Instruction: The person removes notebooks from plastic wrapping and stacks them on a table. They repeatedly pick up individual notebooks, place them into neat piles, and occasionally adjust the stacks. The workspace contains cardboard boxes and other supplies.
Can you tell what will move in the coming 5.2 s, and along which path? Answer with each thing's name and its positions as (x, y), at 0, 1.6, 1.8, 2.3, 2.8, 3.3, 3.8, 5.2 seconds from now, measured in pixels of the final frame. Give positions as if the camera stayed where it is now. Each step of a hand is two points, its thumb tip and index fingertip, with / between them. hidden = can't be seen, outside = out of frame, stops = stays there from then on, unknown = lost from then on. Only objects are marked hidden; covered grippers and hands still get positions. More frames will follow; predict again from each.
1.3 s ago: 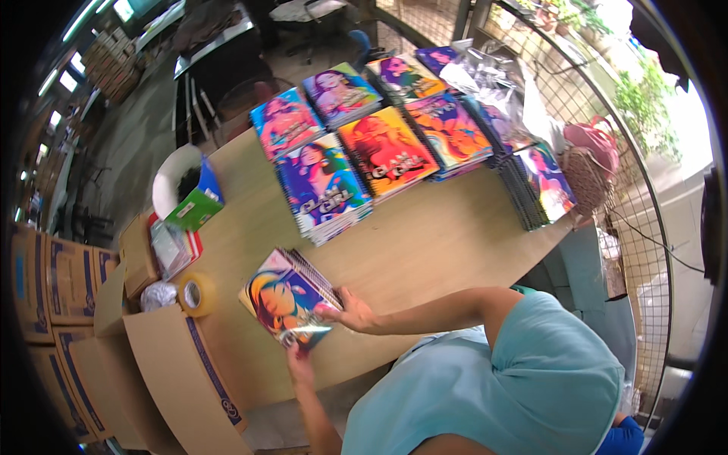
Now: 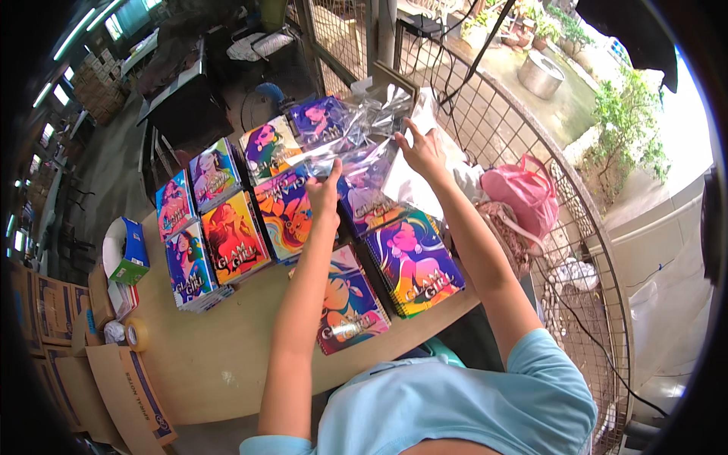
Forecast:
clear plastic wrapping: (366, 134) (137, 440) outside hidden (106, 448) (80, 395) (74, 401) hidden
left hand: (332, 166)/(319, 177) (172, 420)/(142, 392) (161, 430)/(133, 404) unknown
right hand: (395, 140)/(407, 128) (141, 440)/(134, 431) (128, 445)/(121, 436) (130, 443)/(124, 436) (115, 434)/(110, 426) unknown

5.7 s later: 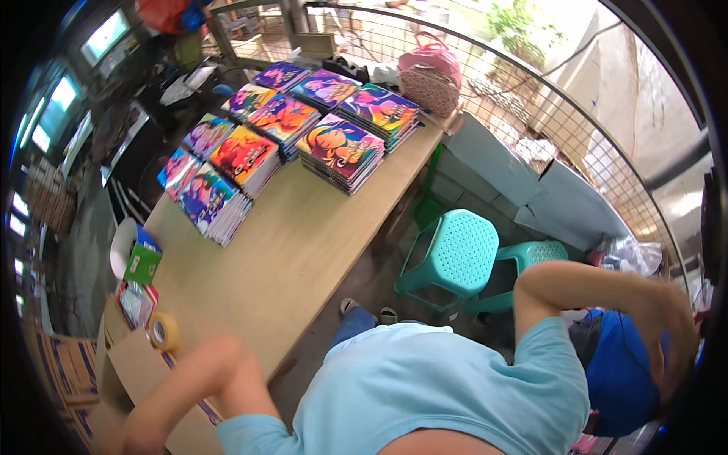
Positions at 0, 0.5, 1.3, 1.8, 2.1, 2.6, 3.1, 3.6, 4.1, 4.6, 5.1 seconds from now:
orange-haired girl notebook: (341, 146) (341, 146) (341, 146) (341, 146) (341, 146) (341, 146) (341, 146) (324, 169) hidden hidden hidden
purple and yellow notebook: (381, 107) (381, 107) (381, 107) (381, 107) (381, 107) (381, 107) (382, 104) (355, 97) (289, 220) (254, 300) (252, 296)
left hand: (245, 409)/(236, 363) (203, 303)/(295, 304) (317, 192)/(318, 198) (352, 46)/(358, 46) (380, 32)/(384, 29) (384, 47)/(361, 16) (340, 141)/(321, 132) (312, 186)/(309, 185) (288, 245)/(268, 239) (261, 328)/(242, 314) (206, 220)/(195, 228)
right hand: (653, 373)/(661, 373) (564, 244)/(542, 214) (394, 123)/(391, 119) (384, 115)/(366, 124) (384, 115)/(367, 121) (380, 115)/(366, 122) (384, 101)/(380, 103) (370, 81)/(361, 75) (302, 209)/(290, 178) (269, 283)/(249, 278) (176, 182)/(166, 191)

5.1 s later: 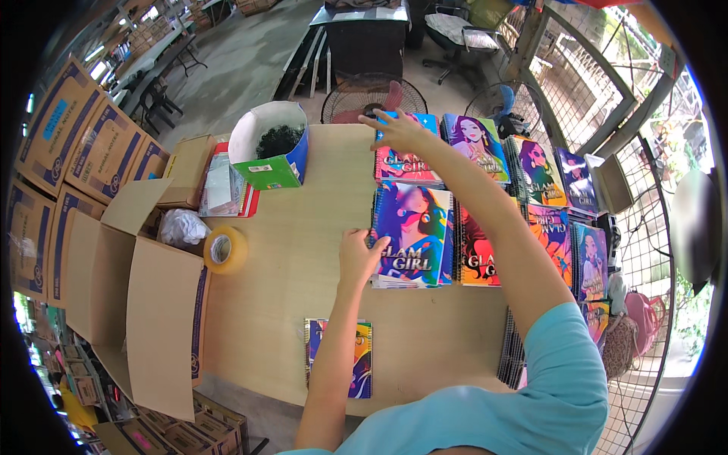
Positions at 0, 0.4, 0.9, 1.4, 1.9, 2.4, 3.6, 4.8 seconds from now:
blue Glam Girl notebook: (413, 233) (368, 275) hidden hidden hidden hidden hidden hidden
pink and cyan notebook: (407, 148) (426, 206) (358, 350) (342, 352) (339, 361) (339, 361) hidden hidden
red and yellow notebook: (479, 253) (479, 253) (479, 253) (479, 253) (479, 253) (490, 241) (337, 363) hidden
lavender and green notebook: (477, 146) (477, 146) (477, 146) (477, 146) (477, 146) (477, 146) (484, 152) (332, 359)
left hand: (385, 238)/(363, 225) (346, 292)/(336, 266) (321, 360)/(322, 341) (313, 357)/(305, 337) (310, 348)/(298, 336) (467, 240)/(456, 230) (312, 367)/(300, 350) (271, 367)/(296, 348)
right hand: (393, 146)/(373, 141) (458, 168)/(451, 152) (375, 337)/(389, 311) (355, 369)/(373, 335) (389, 374)/(383, 346) (471, 162)/(453, 154) (483, 171)/(461, 159) (360, 340)/(364, 326)

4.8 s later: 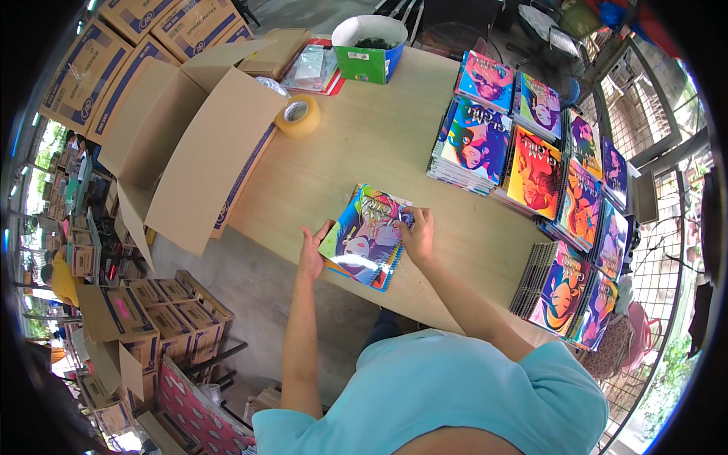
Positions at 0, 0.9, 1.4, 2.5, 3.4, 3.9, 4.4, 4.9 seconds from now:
lavender and green notebook: (366, 235) (393, 236) (399, 250) (399, 250) hidden hidden hidden hidden
orange and blue notebook: (581, 205) (581, 205) (579, 207) (418, 210) (380, 237) (340, 231) hidden hidden
yellow, cream and green notebook: (585, 143) (585, 143) (585, 147) (484, 285) (496, 279) (375, 236) (369, 232) (381, 234)
left hand: (303, 228)/(331, 222) (391, 239)/(381, 227) (570, 203)/(558, 188) (392, 242)/(370, 213) (349, 220)/(345, 204) (346, 221)/(339, 203) (341, 224)/(334, 198) (383, 224)/(368, 195)
right hand: (399, 223)/(408, 209) (439, 202)/(444, 192) (581, 154)/(565, 140) (500, 277)/(499, 252) (530, 266)/(536, 241) (397, 229)/(420, 208) (404, 235)/(423, 212) (555, 222)/(560, 203)

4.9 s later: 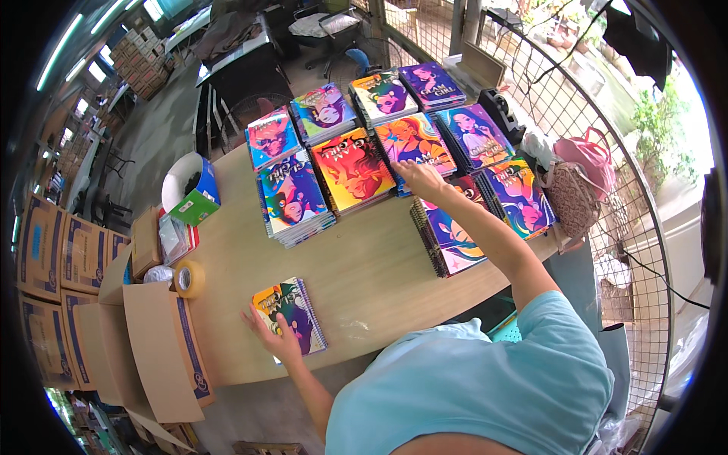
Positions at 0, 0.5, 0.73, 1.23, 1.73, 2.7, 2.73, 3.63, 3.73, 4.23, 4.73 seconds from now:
orange and blue notebook: (415, 148) (367, 182) (306, 258) (212, 275) (199, 269) stops
violet and light blue notebook: (474, 135) (474, 135) (474, 135) (474, 135) (474, 135) (472, 131) (470, 129) (270, 329) hidden hidden hidden
dark indigo notebook: (431, 83) (431, 83) (431, 83) (431, 83) (431, 83) (430, 86) (428, 84) (291, 319) (289, 318) stops
left hand: (277, 315)/(249, 306) (326, 294)/(331, 256) (291, 285)/(276, 273) (198, 287)/(190, 279) (226, 282)/(204, 270) (458, 150)/(448, 145) (457, 149)/(447, 143) (264, 331)/(257, 324) (264, 330)/(256, 323) (435, 253)/(430, 234) (485, 219)/(492, 212)
right hand: (407, 178)/(395, 162) (408, 240)/(389, 228) (403, 289)/(387, 283) (387, 270)/(376, 265) (466, 273)/(461, 264) (424, 97)/(404, 94) (422, 96)/(404, 94) (300, 295)/(301, 273) (300, 298)/(300, 273) (506, 192)/(500, 180) (531, 174)/(535, 157)

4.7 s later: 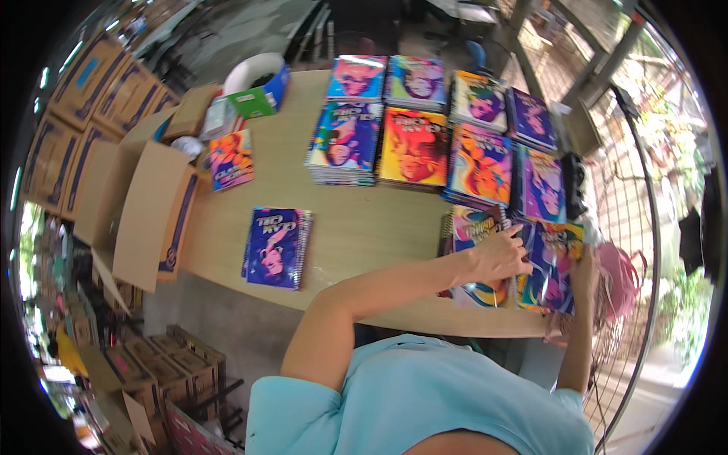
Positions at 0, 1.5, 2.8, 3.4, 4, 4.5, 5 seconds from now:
purple and yellow notebook: (551, 267) (277, 243) hidden hidden hidden hidden hidden
blue Glam Girl notebook: (346, 136) (348, 135) (312, 242) hidden hidden hidden hidden
pink and cyan notebook: (357, 77) (358, 78) (275, 240) (266, 229) (266, 229) hidden hidden
red and yellow notebook: (414, 147) (414, 147) (414, 147) (419, 146) (343, 153) hidden hidden
lavender and green notebook: (416, 81) (416, 81) (416, 81) (420, 80) (492, 100) (273, 246) (272, 231)
left hand: (506, 268)/(516, 266) (378, 152)/(389, 145) (260, 230)/(262, 218) (431, 171)/(448, 159) (322, 128)/(332, 123) (263, 231)/(247, 212) (440, 187)/(441, 166)
right hand: (569, 257)/(581, 245) (376, 81)/(395, 70) (299, 243)/(318, 221) (431, 89)/(450, 80) (504, 105)/(500, 96) (293, 253)/(309, 217) (491, 136)/(498, 132)

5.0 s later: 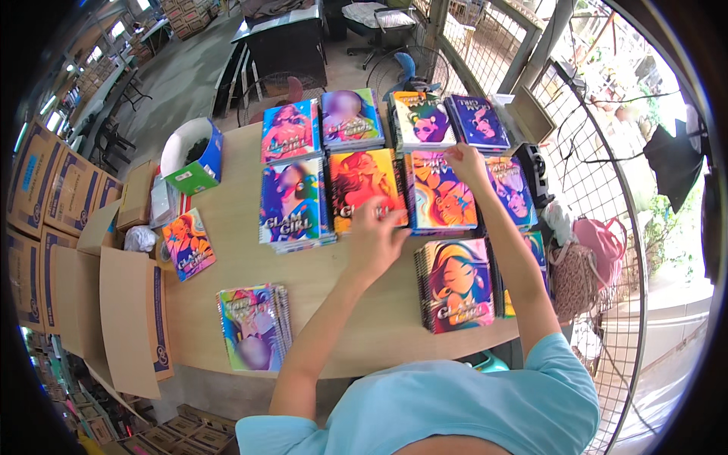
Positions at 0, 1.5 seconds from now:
yellow, cream and green notebook: (423, 119) (253, 328)
left hand: (403, 234)/(399, 212) (231, 324)/(216, 307)
right hand: (442, 157)/(448, 150) (280, 333)/(275, 297)

